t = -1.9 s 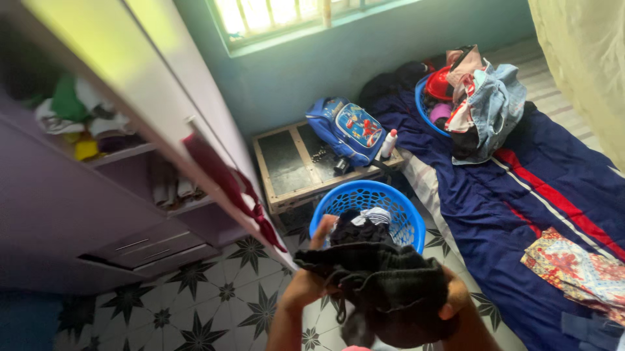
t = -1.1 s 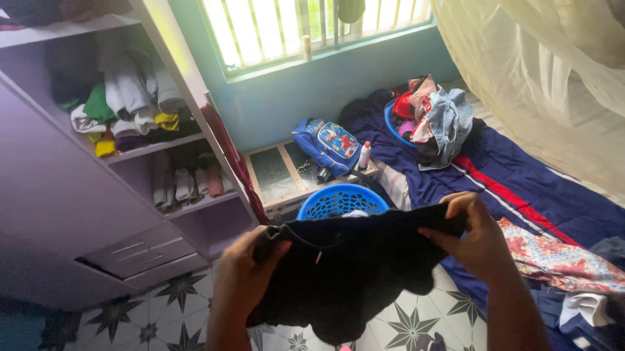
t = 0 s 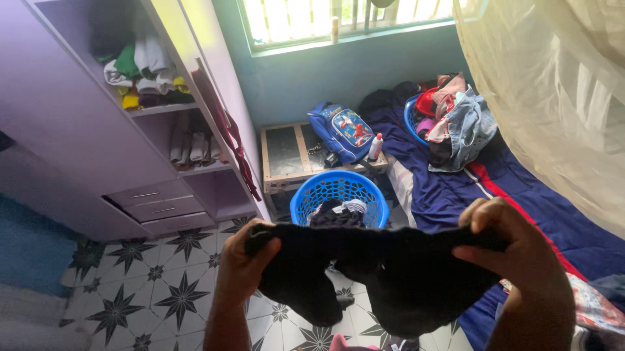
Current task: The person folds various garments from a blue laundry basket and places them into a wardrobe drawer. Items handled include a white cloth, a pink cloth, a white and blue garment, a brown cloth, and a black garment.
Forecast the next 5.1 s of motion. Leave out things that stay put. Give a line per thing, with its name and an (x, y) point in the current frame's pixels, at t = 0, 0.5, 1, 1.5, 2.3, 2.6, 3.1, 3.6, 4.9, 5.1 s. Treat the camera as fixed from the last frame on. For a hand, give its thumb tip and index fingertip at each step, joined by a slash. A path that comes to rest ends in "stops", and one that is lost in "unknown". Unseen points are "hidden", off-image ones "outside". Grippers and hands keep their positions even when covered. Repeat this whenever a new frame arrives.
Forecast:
black drawstring trousers: (376, 268) (353, 252) (347, 240) (347, 243) (308, 278) (321, 285) (310, 288) (313, 287) (333, 267) (334, 271)
left hand: (279, 238)/(274, 236) (339, 205)/(342, 204) (340, 210)/(342, 195) (302, 226)/(308, 223) (318, 279)/(323, 274) (330, 287)/(342, 292) (315, 285)/(323, 291) (330, 277)/(339, 280) (322, 258)/(336, 255) (324, 258)/(336, 253)
right hand: (457, 254)/(476, 228) (372, 225)/(381, 205) (342, 234)/(340, 182) (327, 211)/(345, 183) (315, 265)/(319, 263) (318, 282)/(325, 274) (313, 285)/(314, 280) (314, 279)/(324, 270) (337, 282)/(353, 256) (335, 278)/(350, 255)

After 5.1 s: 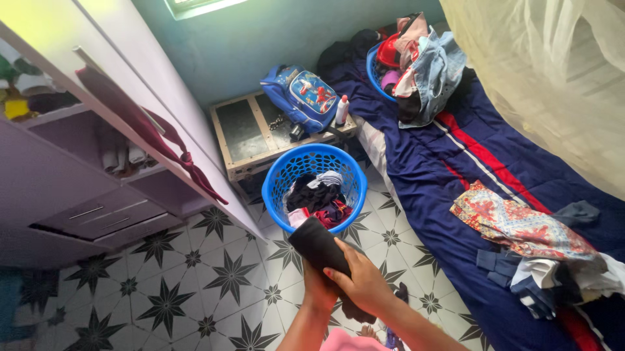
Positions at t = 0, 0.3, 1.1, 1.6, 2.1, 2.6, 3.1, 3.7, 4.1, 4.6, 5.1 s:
black drawstring trousers: (324, 258) (324, 272) (324, 260) (350, 260) (349, 254) (362, 264) (342, 256) (252, 244) (177, 259) (131, 245) (107, 234)
left hand: (310, 244)/(322, 236) (313, 244)/(328, 238) (306, 244)/(322, 236) (309, 245)/(337, 227) (307, 244)/(336, 227) (325, 250)/(356, 233) (310, 244)/(330, 231) (215, 237)/(252, 234) (122, 258)/(164, 232) (79, 264)/(119, 239) (94, 240)/(98, 241)
right hand: (327, 272)/(338, 239) (328, 264)/(318, 267) (331, 276)/(337, 242) (360, 245)/(360, 236) (353, 262)/(361, 229) (372, 247)/(360, 238) (338, 274)/(348, 235) (253, 240)/(257, 232) (183, 254)/(181, 241) (149, 231)/(151, 223) (94, 233)/(110, 221)

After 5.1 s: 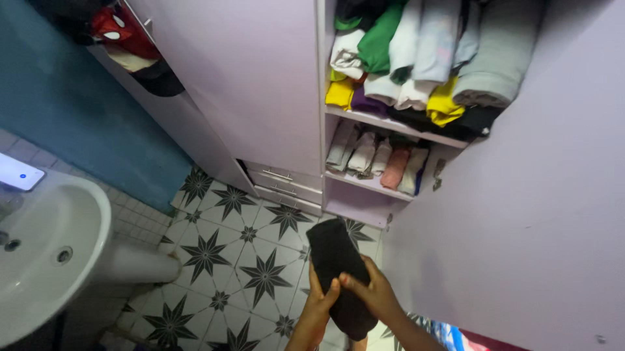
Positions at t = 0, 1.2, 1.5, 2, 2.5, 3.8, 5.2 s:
black drawstring trousers: (341, 273) (351, 222) (347, 166) (347, 164) hidden hidden hidden
black shorts with pink motif: (494, 295) (494, 295) (494, 295) (494, 295) (494, 295) (494, 295) (502, 305)
left hand: (332, 278)/(316, 257) (337, 223)/(331, 221) (317, 236)/(317, 234) (319, 269)/(320, 270) (314, 272)/(317, 270) outside (503, 333)/(493, 326)
right hand: (342, 277)/(346, 257) (367, 236)/(357, 236) (363, 158)/(362, 154) (344, 161)/(343, 159) (340, 142)/(338, 140) outside/(447, 338) (498, 324)/(488, 319)

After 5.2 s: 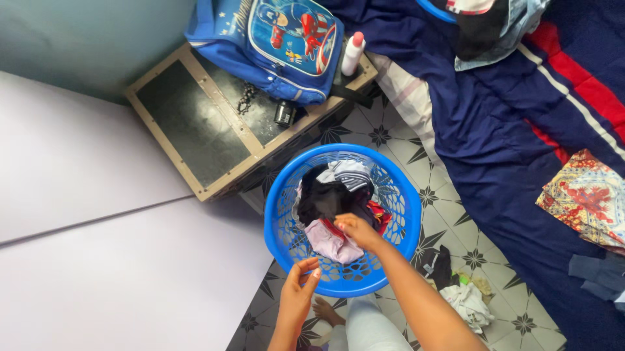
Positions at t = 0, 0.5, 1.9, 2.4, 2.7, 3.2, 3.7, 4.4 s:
black shorts with pink motif: (330, 200) (319, 252) outside outside outside outside outside outside
left hand: (316, 269)/(314, 259) (310, 262)/(316, 254) outside outside outside outside outside outside
right hand: (337, 223)/(331, 221) (338, 316)/(325, 317) outside outside outside outside outside outside

